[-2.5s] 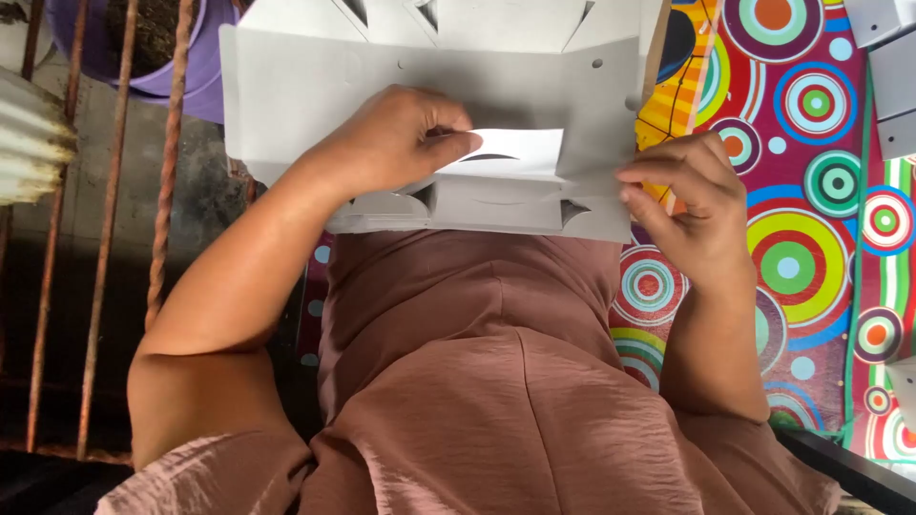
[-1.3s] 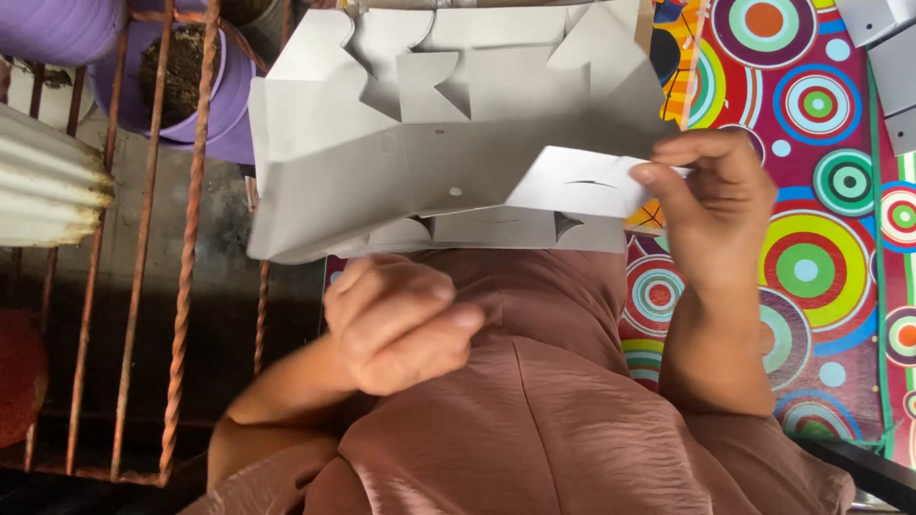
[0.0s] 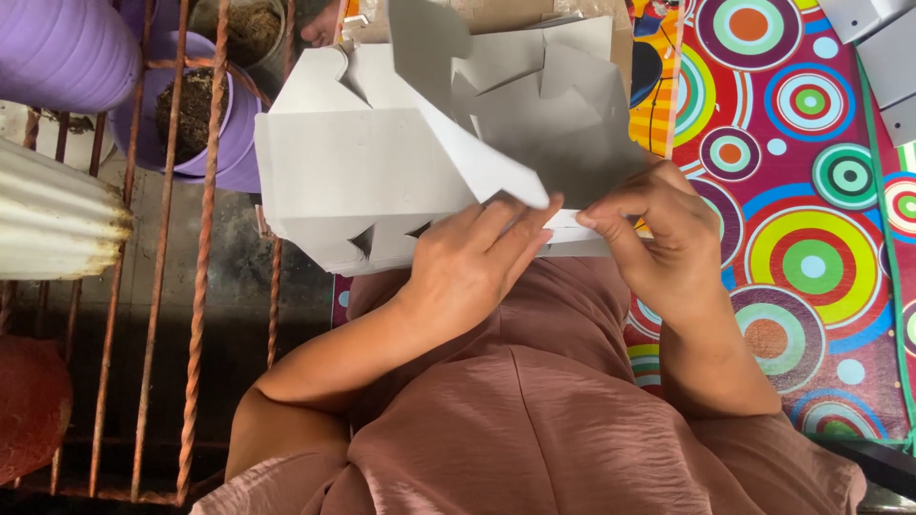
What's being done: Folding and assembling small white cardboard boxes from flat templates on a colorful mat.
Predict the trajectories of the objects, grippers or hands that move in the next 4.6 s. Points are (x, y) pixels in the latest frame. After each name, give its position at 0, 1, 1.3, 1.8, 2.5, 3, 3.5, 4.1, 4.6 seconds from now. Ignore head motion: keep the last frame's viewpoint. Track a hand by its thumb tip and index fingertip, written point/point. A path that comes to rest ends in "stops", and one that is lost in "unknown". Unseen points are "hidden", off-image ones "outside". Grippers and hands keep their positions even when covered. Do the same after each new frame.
white cardboard box template: (527, 143) (518, 154) (526, 170) (525, 167) (534, 176) (539, 179) (532, 180) (521, 173) (530, 174)
left hand: (547, 226)/(555, 199) (470, 230)/(500, 216) (497, 311)/(497, 227) (485, 207)/(480, 197) (495, 206)/(491, 206) (481, 213)/(525, 178) (511, 197)/(456, 219) (479, 193)/(465, 156) (515, 218)/(476, 153)
right hand: (586, 208)/(589, 216) (723, 155)/(746, 121) (595, 186)/(584, 128) (567, 170)/(608, 116) (562, 183)/(593, 166) (582, 190)/(627, 162) (534, 304)/(541, 203) (517, 260)/(526, 185) (526, 258)/(541, 192)

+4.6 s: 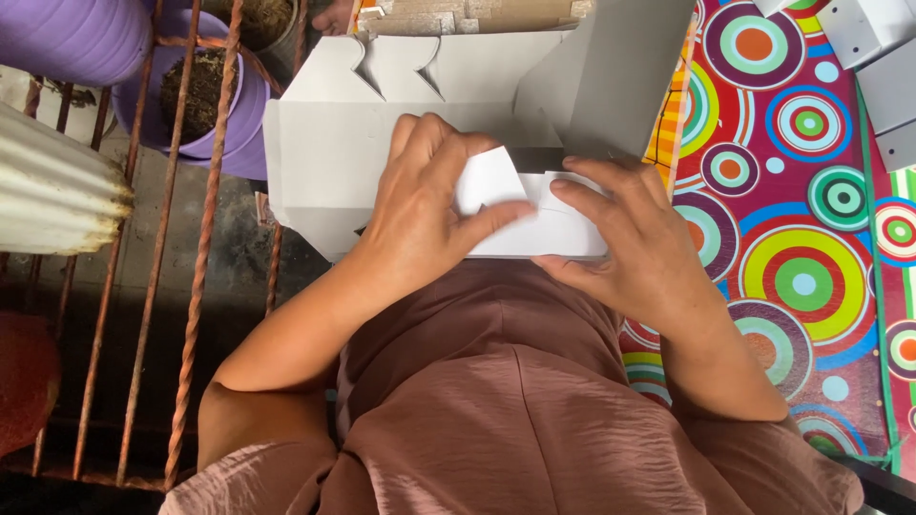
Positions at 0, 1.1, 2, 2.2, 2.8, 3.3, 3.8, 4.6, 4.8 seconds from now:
white cardboard box template: (547, 169) (554, 162) (532, 136) (544, 144) (526, 140) (536, 140) (533, 140) (543, 148) (542, 150)
left hand: (530, 212)/(495, 144) (527, 189)/(560, 164) (414, 155)/(513, 147) (445, 157)/(522, 143) (460, 168)/(526, 159) (467, 175)/(530, 167) (475, 192)/(527, 171) (469, 203)/(538, 185) (472, 197)/(544, 183)
right hand: (536, 254)/(556, 188) (528, 262)/(549, 194) (673, 235)/(785, 153) (643, 208)/(677, 157) (556, 211)/(581, 200) (578, 204)/(604, 197) (568, 208)/(598, 209) (574, 215)/(594, 190) (572, 219)/(588, 182)

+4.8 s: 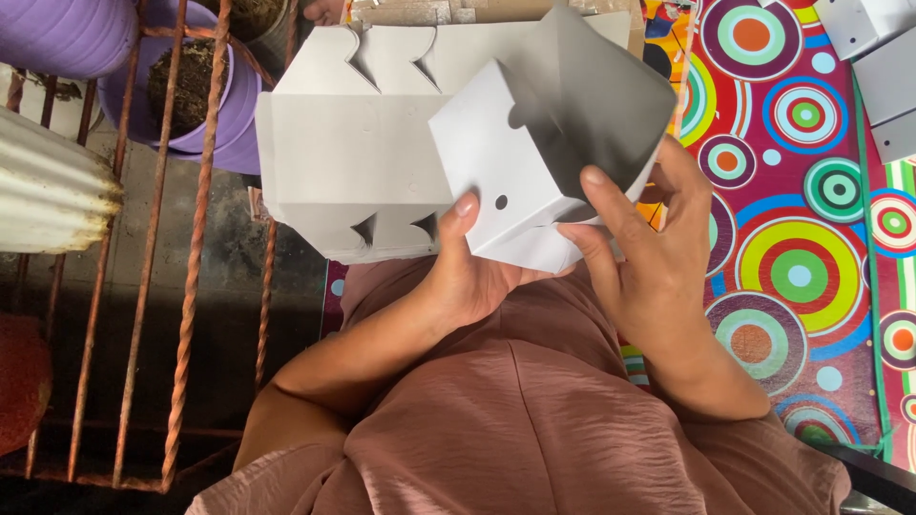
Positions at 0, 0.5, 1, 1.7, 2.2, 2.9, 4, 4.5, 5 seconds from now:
white cardboard box template: (544, 146) (524, 139) (499, 155) (480, 165) (471, 166) (463, 156) (522, 242) stops
left hand: (473, 195)/(545, 179) (549, 271)/(516, 176) (512, 226)/(461, 241) (505, 211)/(454, 226) (505, 196)/(478, 209) (474, 250)/(382, 149) (496, 241)/(497, 139) (502, 260)/(477, 162) (494, 254)/(470, 161)
right hand: (575, 216)/(592, 179) (565, 215)/(590, 215) (564, 232)/(571, 219) (511, 202)/(565, 161) (530, 220)/(492, 224) (495, 232)/(489, 212) (561, 356)/(582, 221) (605, 266)/(577, 258) (583, 314)/(568, 269)

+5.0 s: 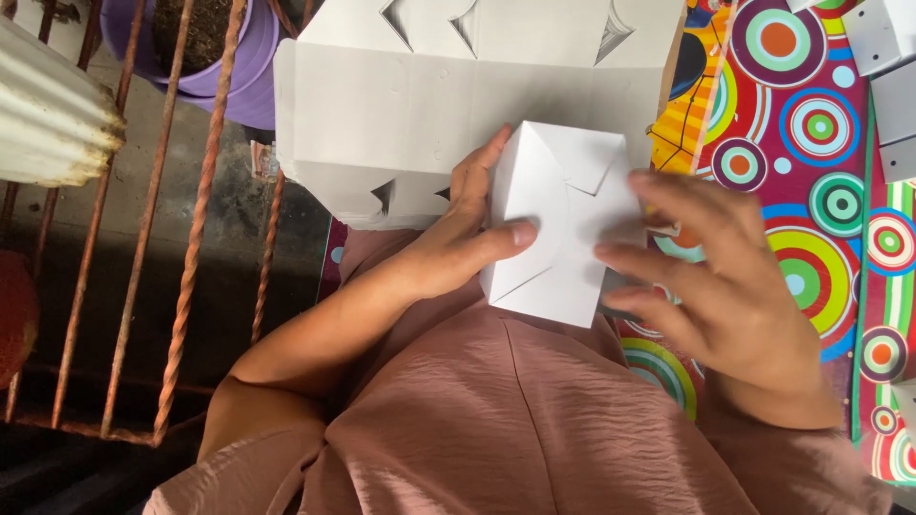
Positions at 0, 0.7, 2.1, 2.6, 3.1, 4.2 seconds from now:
white cardboard box template: (558, 223) (544, 219) (571, 187) (691, 233) hidden hidden
left hand: (524, 229)/(501, 132) (493, 166)/(553, 211) (550, 297)/(462, 148) (537, 250)/(551, 152) (528, 206)/(533, 179) (542, 174)/(519, 191)
right hand: (617, 296)/(605, 251) (518, 329)/(633, 171) (544, 270)/(627, 165) (765, 250)/(760, 236) (898, 265)/(889, 232) (597, 183)/(594, 191)

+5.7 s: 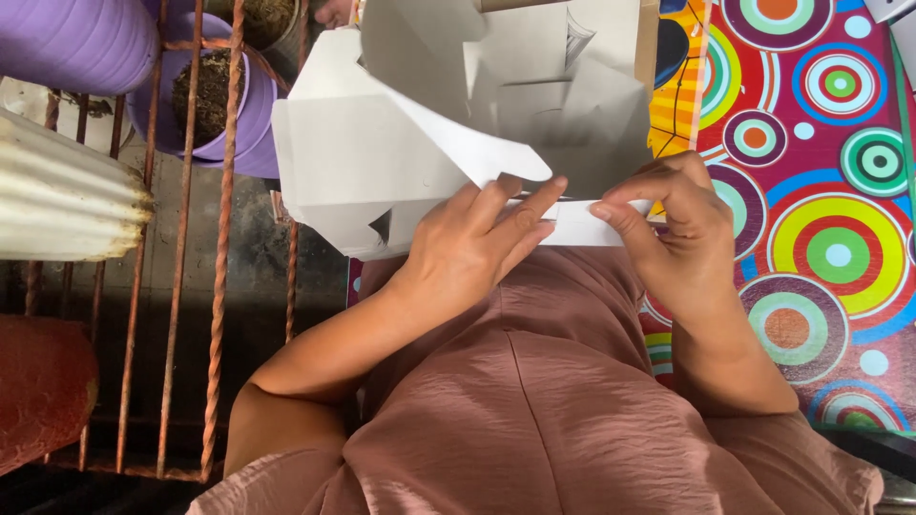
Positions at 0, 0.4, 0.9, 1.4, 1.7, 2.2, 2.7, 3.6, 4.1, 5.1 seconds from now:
white cardboard box template: (522, 143) (617, 179) (543, 211) (583, 209) (569, 219) (561, 200) (553, 209) (536, 131) (528, 134) (532, 189)
left hand: (547, 221)/(558, 183) (477, 228)/(524, 209) (496, 260)/(463, 262) (511, 250)/(516, 258) (513, 235)/(500, 260) (411, 231)/(414, 226) (510, 236)/(481, 208) (397, 180)/(509, 141) (424, 173)/(511, 151) (512, 257)/(420, 142)
right hand: (597, 201)/(611, 203) (807, 230)/(845, 153) (633, 300)/(710, 190) (593, 210)/(619, 178) (555, 353)/(540, 230) (535, 283)/(556, 181) (536, 291)/(549, 204) (553, 289)/(602, 219) (607, 186)/(651, 146) (711, 269)/(669, 179)

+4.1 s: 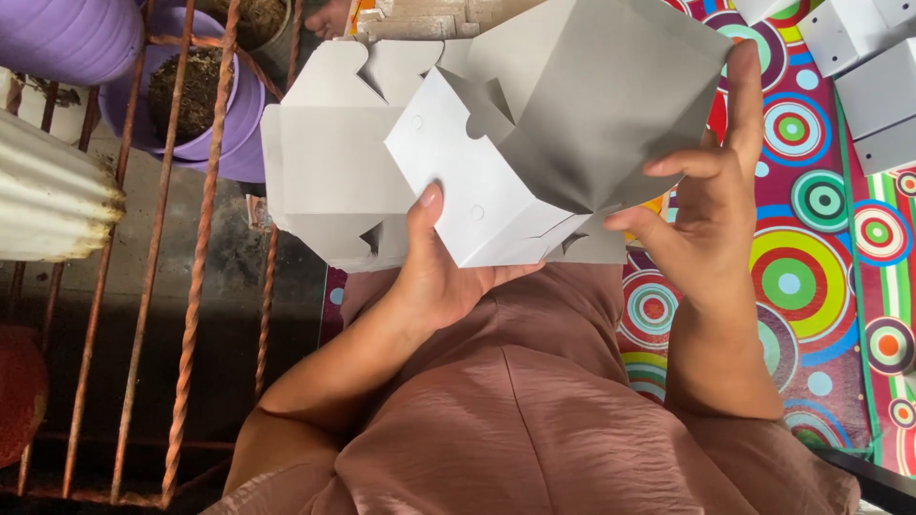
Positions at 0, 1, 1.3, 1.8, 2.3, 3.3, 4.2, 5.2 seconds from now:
white cardboard box template: (530, 154) (528, 208) (545, 201) (546, 217) (504, 165) (521, 161) (527, 195) (591, 222)
left hand: (436, 185)/(515, 169) (516, 272)/(428, 154) (533, 307)/(460, 181) (536, 315)/(468, 195) (450, 198)/(505, 165) (461, 175)/(534, 180) (517, 242)/(444, 144) (515, 272)/(499, 139)
right hand: (608, 208)/(652, 173) (715, 291)/(670, 205) (638, 172)/(607, 168) (622, 247)/(577, 238) (632, 299)/(627, 269) (562, 249)/(578, 220) (554, 257)/(620, 161) (653, 223)/(676, 126)

